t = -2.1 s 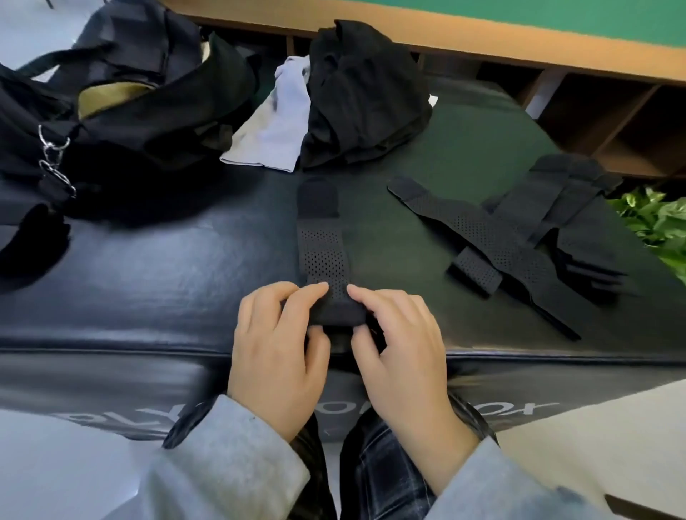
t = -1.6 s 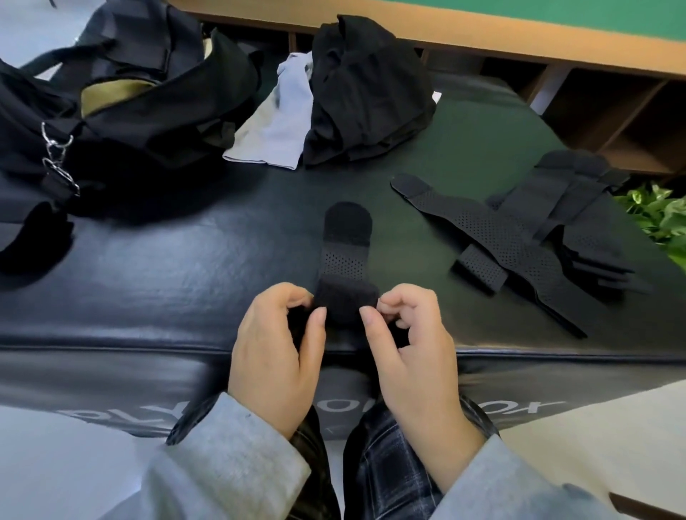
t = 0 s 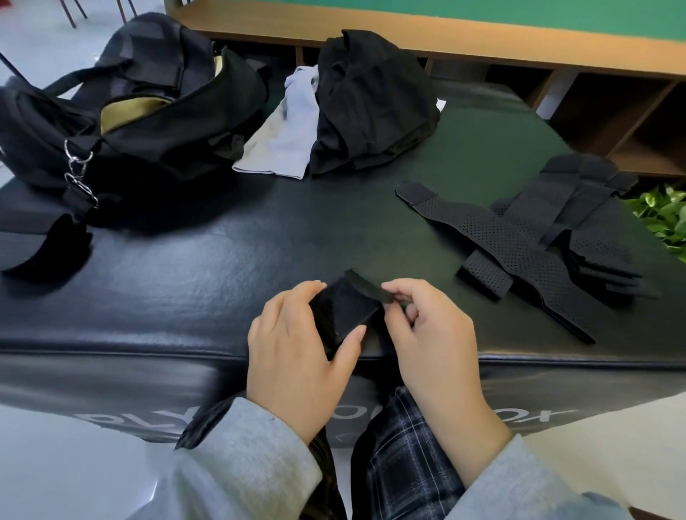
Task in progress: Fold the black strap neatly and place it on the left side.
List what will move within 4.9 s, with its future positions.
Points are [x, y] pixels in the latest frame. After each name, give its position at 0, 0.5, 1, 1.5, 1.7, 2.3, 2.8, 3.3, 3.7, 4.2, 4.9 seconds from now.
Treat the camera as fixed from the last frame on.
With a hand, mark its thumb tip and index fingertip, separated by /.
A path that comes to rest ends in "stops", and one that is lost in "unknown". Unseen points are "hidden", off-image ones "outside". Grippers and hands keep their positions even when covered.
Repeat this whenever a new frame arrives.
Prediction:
black perforated strap: [348, 305] [346, 306] [272, 293] [136, 267] [114, 245] [101, 243] stops
black perforated strap: [504, 247] [504, 247] [504, 247] [504, 247] [504, 247] [504, 247] [504, 247] [504, 247] [504, 247] [498, 241] [461, 246]
left hand: [360, 324]/[322, 285] [361, 326]/[335, 293] [278, 313]/[273, 304] [160, 288]/[144, 262] [137, 266]/[112, 233] [195, 293]/[156, 225] [301, 339]/[275, 279] [395, 361]/[350, 296] [381, 370]/[365, 321] stops
right hand: [388, 298]/[379, 290] [387, 313]/[357, 289] [354, 331]/[331, 304] [221, 337]/[241, 273] [231, 332]/[256, 286] [238, 339]/[262, 300] [372, 329]/[381, 281] [485, 334]/[501, 293] [521, 332]/[521, 300] [527, 329]/[546, 296] [501, 323]/[499, 289]

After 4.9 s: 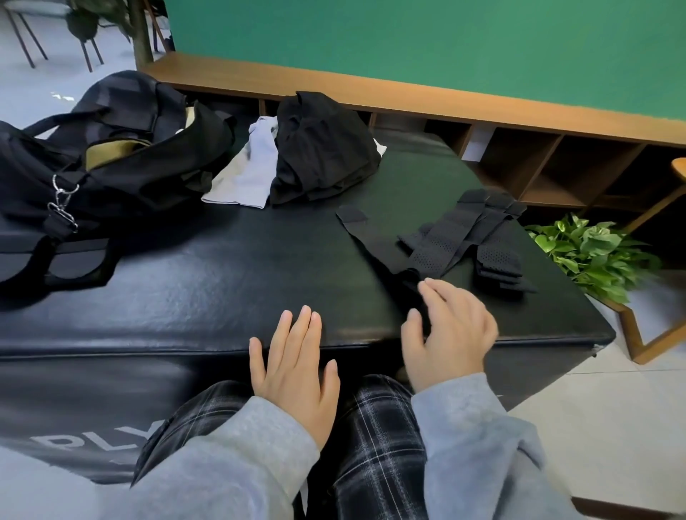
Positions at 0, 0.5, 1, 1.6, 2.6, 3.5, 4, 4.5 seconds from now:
black perforated strap: [388, 255] [341, 271] [332, 277] [337, 291] [328, 288] [327, 294] [331, 291] [335, 315]
left hand: [328, 359]/[317, 318] [330, 361]/[317, 317] [333, 359]/[317, 315] [320, 336]/[324, 332] [323, 337]/[323, 324] [327, 355]/[324, 327] [323, 340]/[325, 320] [324, 343]/[322, 336]
right hand: [416, 310]/[417, 286] [383, 331]/[372, 300] [363, 344]/[351, 331] [356, 327]/[365, 306] [350, 336]/[343, 325] [360, 344]/[348, 309] [359, 333]/[349, 314] [354, 332]/[367, 327]

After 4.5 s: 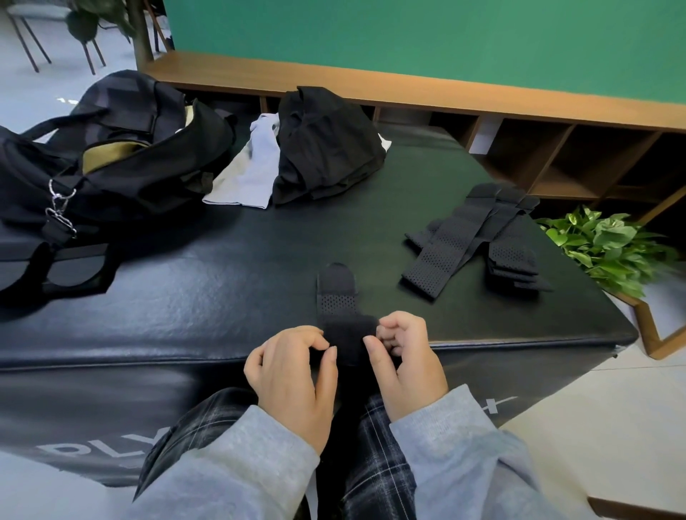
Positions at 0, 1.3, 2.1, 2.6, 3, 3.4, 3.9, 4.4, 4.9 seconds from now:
black perforated strap: [342, 316] [340, 322] [342, 327] [337, 329] [325, 343] [320, 341] [205, 313] [53, 269] [78, 244]
left hand: [330, 349]/[328, 342] [359, 356]/[320, 310] [356, 359]/[324, 316] [356, 358]/[323, 318] [354, 355]/[313, 310] [349, 358]/[321, 313] [224, 320]/[193, 318] [87, 276]/[54, 277] [96, 245]/[59, 250]
right hand: [362, 337]/[375, 332] [362, 345]/[344, 335] [378, 325]/[395, 295] [364, 324]/[351, 305] [354, 346]/[334, 333] [353, 342]/[320, 340] [229, 349]/[243, 295] [167, 327]/[180, 276] [161, 328]/[173, 278]

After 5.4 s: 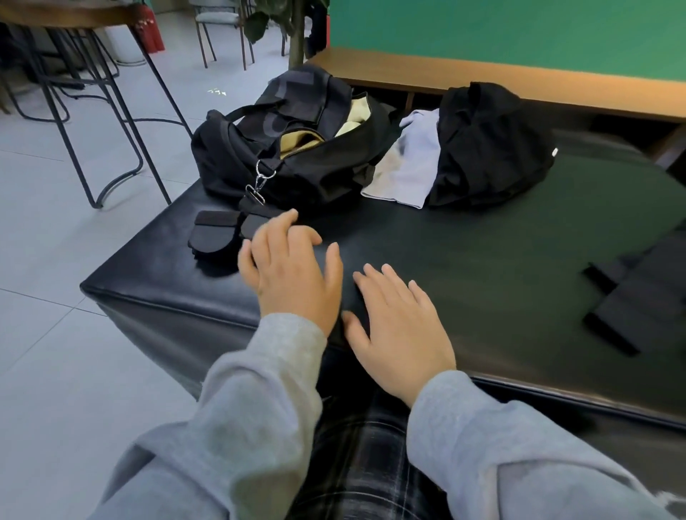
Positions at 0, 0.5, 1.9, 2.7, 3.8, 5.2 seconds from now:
black perforated strap: [646, 300] [646, 300] [604, 296] [507, 281] [503, 281] [501, 279]
left hand: [330, 246]/[315, 243] [407, 310]/[407, 276] [508, 363]/[502, 322] [509, 341]/[512, 337] [500, 339]/[503, 312] [490, 338]/[488, 306]
right hand: [349, 307]/[355, 266] [505, 347]/[513, 302] [551, 344]/[545, 339] [534, 343]/[553, 348] [536, 348]/[529, 307] [522, 344]/[524, 299]

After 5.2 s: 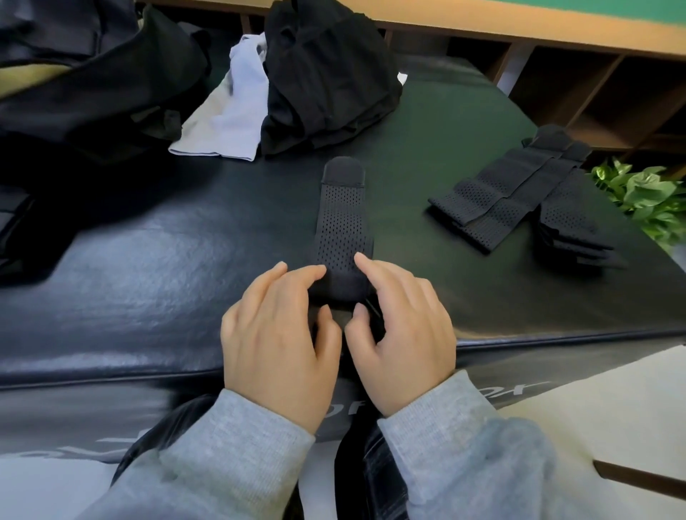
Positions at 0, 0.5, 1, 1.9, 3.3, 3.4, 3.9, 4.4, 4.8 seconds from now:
black perforated strap: [343, 231] [349, 239] [347, 258] [335, 259] [337, 280] [336, 283] [278, 302] [165, 282] [91, 252]
left hand: [322, 308]/[319, 270] [315, 296]/[318, 270] [324, 292]/[317, 280] [315, 302]/[319, 264] [327, 295]/[313, 274] [322, 297]/[311, 269] [291, 331]/[255, 259] [139, 329]/[134, 299] [116, 327]/[89, 280]
right hand: [360, 304]/[357, 251] [360, 292]/[364, 269] [358, 293]/[378, 276] [362, 298]/[356, 269] [342, 299]/[353, 267] [336, 296]/[349, 278] [298, 320]/[285, 287] [169, 338]/[158, 279] [116, 338]/[122, 278]

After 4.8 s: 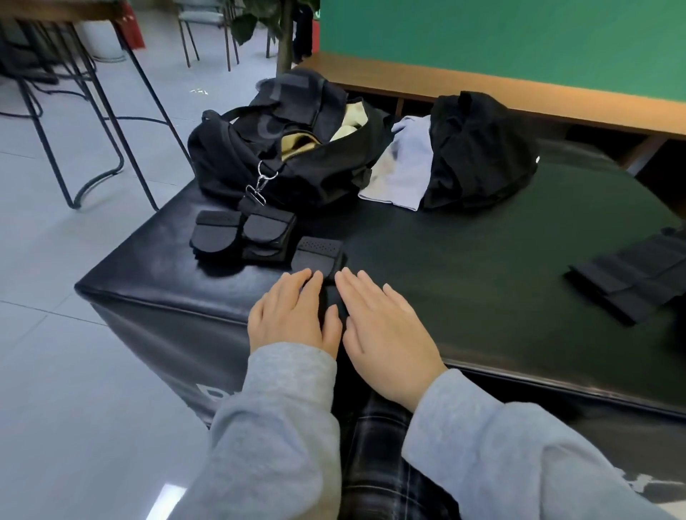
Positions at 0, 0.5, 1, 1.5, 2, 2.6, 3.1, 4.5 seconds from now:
black perforated strap: [627, 263] [627, 263] [627, 263] [627, 263] [627, 263] [627, 263] [640, 262] [496, 287]
left hand: [328, 311]/[316, 275] [331, 300]/[314, 260] [401, 325]/[388, 277] [505, 362]/[492, 305] [516, 373]/[498, 346] [509, 381]/[505, 347] [508, 379]/[507, 346] [495, 363]/[504, 343]
right hand: [349, 316]/[339, 278] [352, 322]/[349, 301] [432, 339]/[442, 292] [543, 353]/[571, 320] [587, 337]/[608, 290] [573, 301]/[584, 281] [581, 294]/[577, 275] [552, 376]/[521, 362]

